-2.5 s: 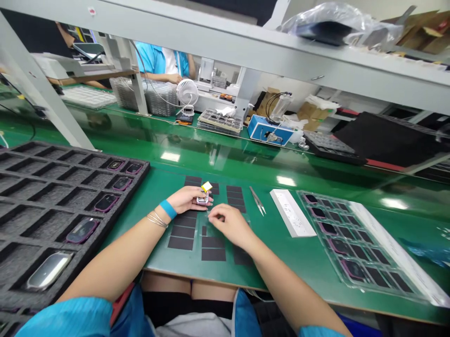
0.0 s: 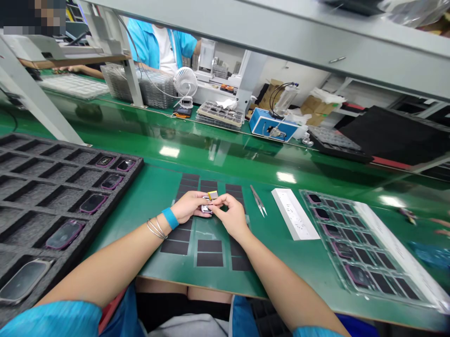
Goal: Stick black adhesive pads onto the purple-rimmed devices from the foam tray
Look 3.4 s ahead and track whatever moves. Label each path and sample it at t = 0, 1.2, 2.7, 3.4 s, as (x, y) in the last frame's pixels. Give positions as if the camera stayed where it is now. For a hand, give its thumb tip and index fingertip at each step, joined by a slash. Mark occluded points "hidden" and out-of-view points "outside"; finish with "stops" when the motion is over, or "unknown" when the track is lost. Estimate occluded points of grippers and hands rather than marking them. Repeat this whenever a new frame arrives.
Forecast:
right hand: (210, 206)/(214, 205) (210, 207)/(214, 209) (212, 206)/(211, 197) (209, 215)/(209, 192)

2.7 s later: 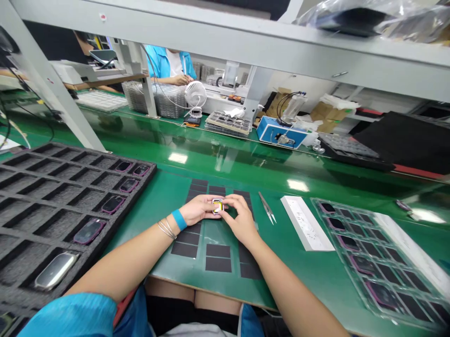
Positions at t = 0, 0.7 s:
left hand: (224, 206)/(227, 200) (228, 214)/(231, 209)

